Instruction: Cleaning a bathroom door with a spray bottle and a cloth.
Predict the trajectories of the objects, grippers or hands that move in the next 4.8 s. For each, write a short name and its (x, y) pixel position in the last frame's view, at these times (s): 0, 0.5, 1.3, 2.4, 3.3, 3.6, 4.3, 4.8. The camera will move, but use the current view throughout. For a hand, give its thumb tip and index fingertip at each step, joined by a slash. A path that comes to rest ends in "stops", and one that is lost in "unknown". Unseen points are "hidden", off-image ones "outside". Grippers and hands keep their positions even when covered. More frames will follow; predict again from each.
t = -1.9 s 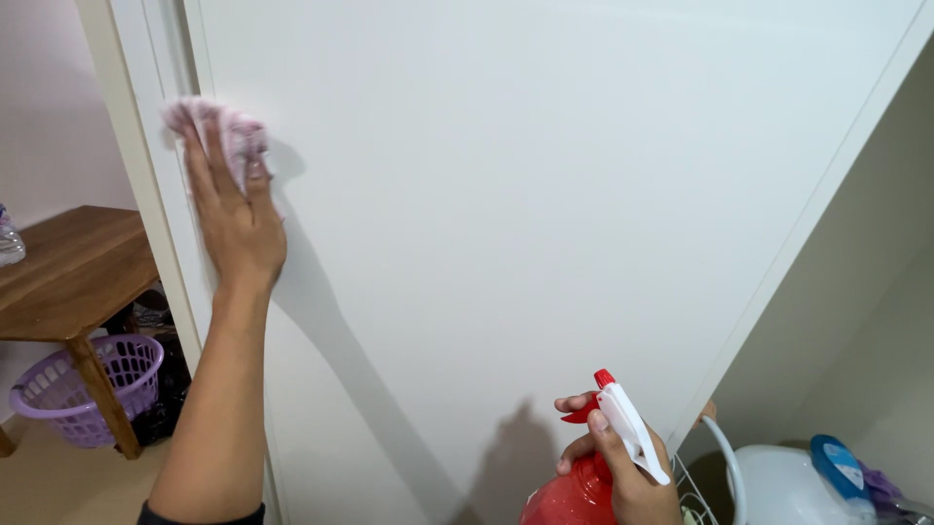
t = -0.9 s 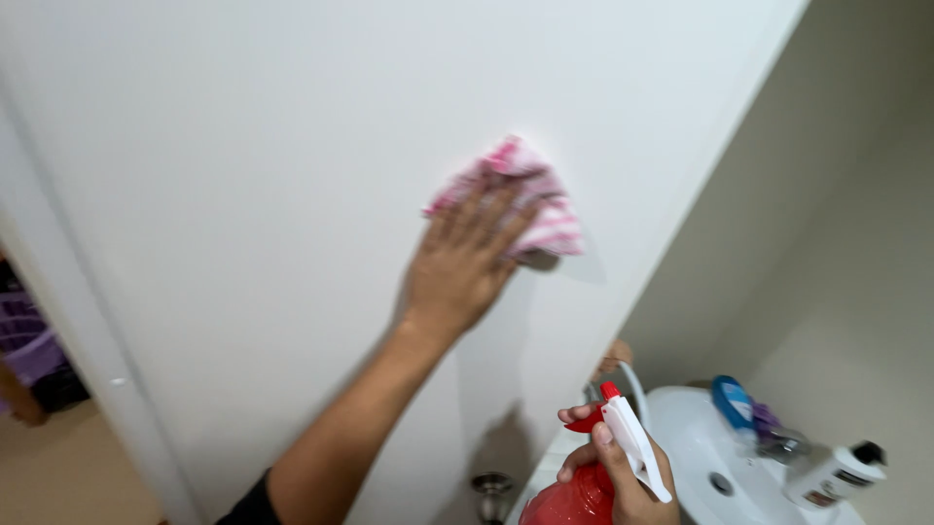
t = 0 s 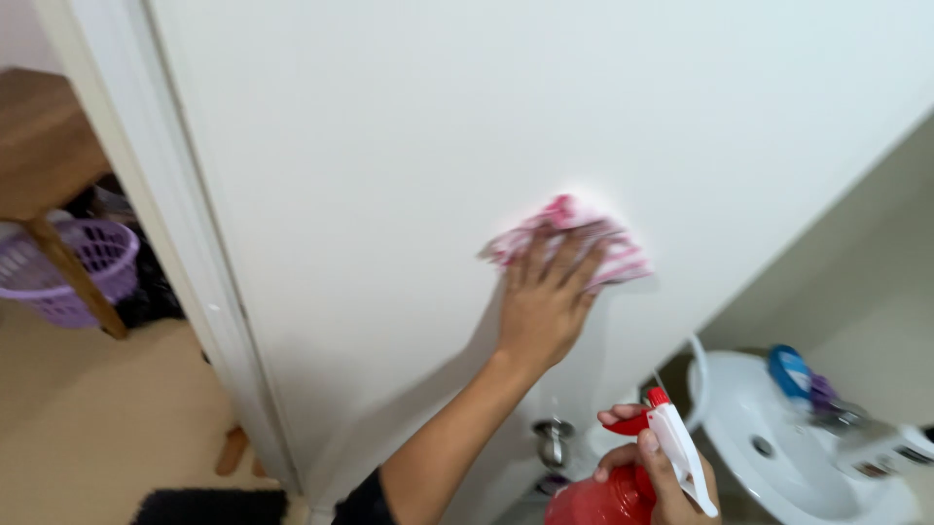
pink and white striped cloth: (569, 244) (583, 258) (337, 258) (309, 271) (233, 222) (407, 289) (395, 312) (370, 304)
red spray bottle with white head: (628, 475) (698, 502) (511, 478) (492, 459) (385, 428) (496, 472) (539, 482) (507, 473)
left hand: (596, 288)/(600, 243) (570, 290)/(606, 264) (373, 291)/(350, 252) (366, 299)/(342, 265) (246, 244)/(232, 205) (443, 324)/(433, 289) (432, 338)/(410, 304) (411, 329)/(383, 302)
right hand: (645, 430)/(624, 413) (726, 457)/(719, 421) (524, 420)/(511, 397) (492, 392)/(481, 392) (370, 364)/(372, 370) (505, 413)/(496, 417) (562, 423)/(541, 420) (531, 411)/(509, 408)

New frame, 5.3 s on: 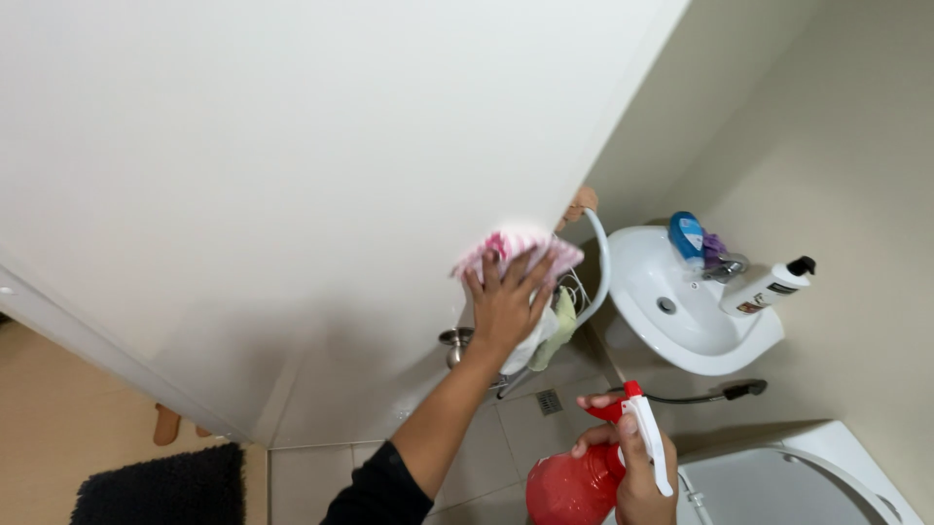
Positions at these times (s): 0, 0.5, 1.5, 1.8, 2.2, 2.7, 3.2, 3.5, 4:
pink and white striped cloth: (517, 257) (532, 211) outside (281, 146) (442, 217) outside (440, 295) (436, 304) outside
red spray bottle with white head: (590, 467) (573, 436) (455, 369) (457, 387) (480, 408) (379, 436) (531, 461) (571, 463) (370, 445)
left hand: (550, 282)/(550, 250) (556, 250)/(559, 210) (1, 146)/outside (360, 194)/(330, 127) (453, 249)/(475, 219) (45, 284)/outside (473, 322)/(475, 290) (458, 328)/(457, 302) (16, 317)/outside
right hand: (633, 413)/(611, 391) (604, 381)/(573, 374) (463, 325)/(442, 331) (478, 337)/(465, 322) (503, 351)/(486, 347) (395, 366)/(385, 370) (566, 396)/(557, 376) (606, 399)/(581, 403) (377, 371)/(374, 375)

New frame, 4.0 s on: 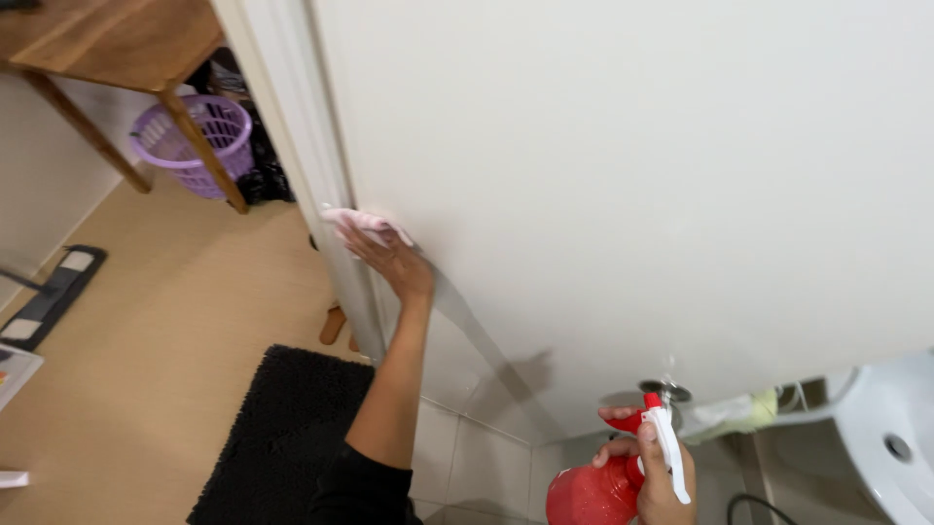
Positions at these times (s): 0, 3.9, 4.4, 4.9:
pink and white striped cloth: (368, 226) hidden hidden outside
red spray bottle with white head: (610, 478) hidden hidden (695, 369)

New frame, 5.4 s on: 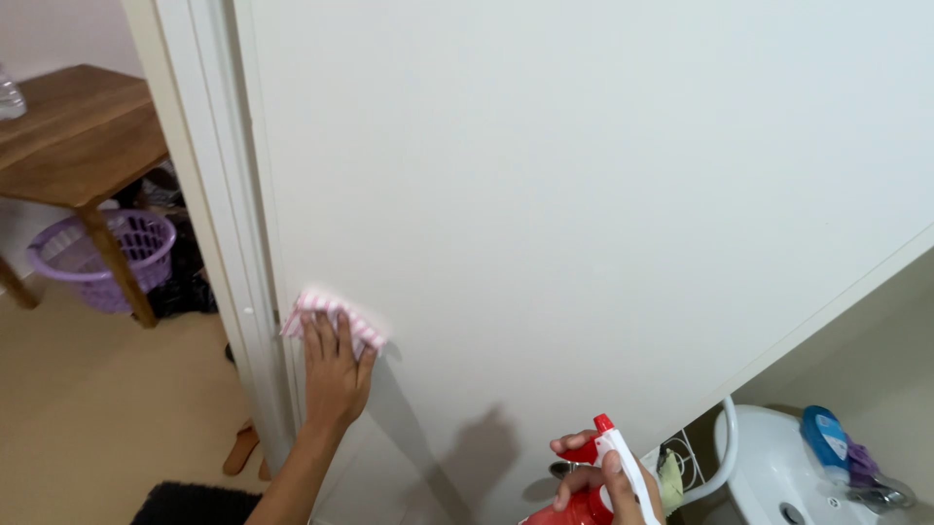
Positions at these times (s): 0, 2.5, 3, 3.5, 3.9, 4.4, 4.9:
pink and white striped cloth: (334, 319) hidden (918, 10) (300, 8) (726, 128) (586, 206) (366, 256)
red spray bottle with white head: (594, 487) hidden hidden hidden (660, 504) (686, 501) (619, 481)
left hand: (373, 343)/(340, 305) outside (907, 132)/outside (364, 58)/outside (771, 209)/(807, 132) (616, 262)/(636, 202) (418, 284)/(387, 243)

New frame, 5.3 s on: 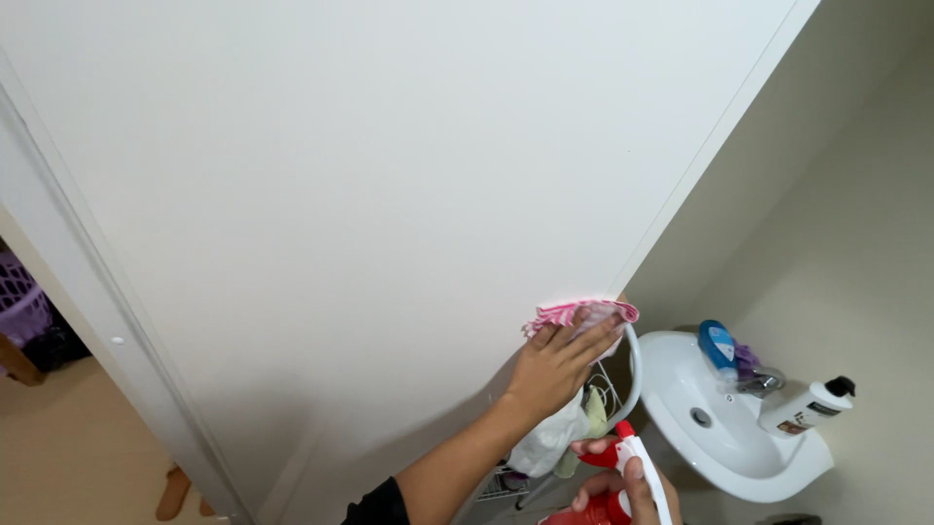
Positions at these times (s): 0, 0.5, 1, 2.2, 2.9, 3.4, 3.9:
pink and white striped cloth: (584, 318) (259, 341) (206, 407) (210, 338) (263, 275) (311, 348) (316, 388)
red spray bottle with white head: (610, 490) (538, 473) (329, 503) outside outside outside outside
left hand: (582, 352)/(613, 324) (316, 356)/(286, 323) (218, 427)/(206, 408) (264, 351)/(219, 330) (338, 315)/(311, 277) (364, 346)/(319, 335) (338, 363)/(293, 373)
right hand: (641, 456)/(597, 447) (566, 413)/(530, 420) (338, 421)/(326, 432) (341, 459)/(344, 483) (376, 452)/(374, 474) (474, 468)/(470, 493) (509, 481)/(499, 500)

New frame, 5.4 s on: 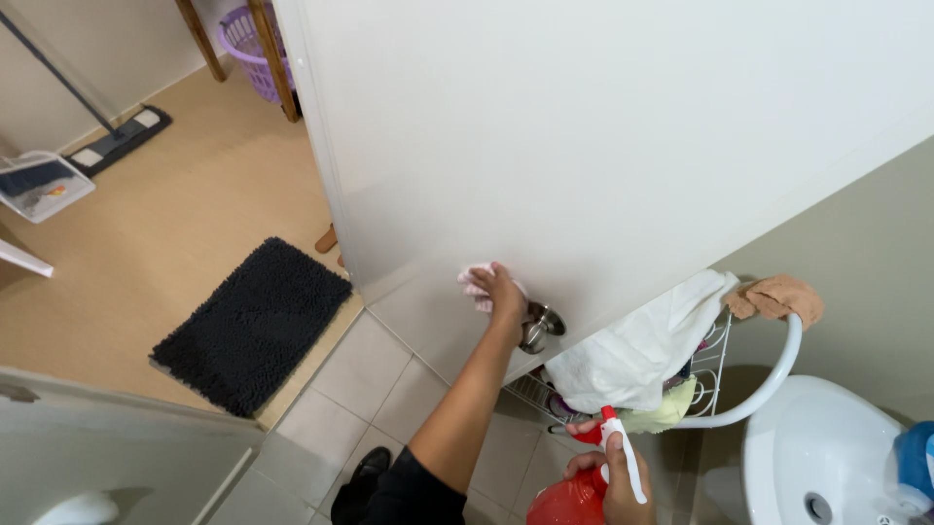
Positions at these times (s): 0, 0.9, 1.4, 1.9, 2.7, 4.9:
pink and white striped cloth: (483, 286) (508, 233) (470, 169) (374, 221) (273, 209) (365, 232)
red spray bottle with white head: (584, 487) (674, 506) hidden hidden (345, 286) hidden
left hand: (500, 262)/(472, 265) (544, 248)/(508, 224) (505, 184)/(461, 165) (371, 195)/(360, 201) (235, 188)/(281, 182) (378, 232)/(361, 219)
right hand: (620, 432)/(585, 428) (725, 483)/(671, 470) unknown

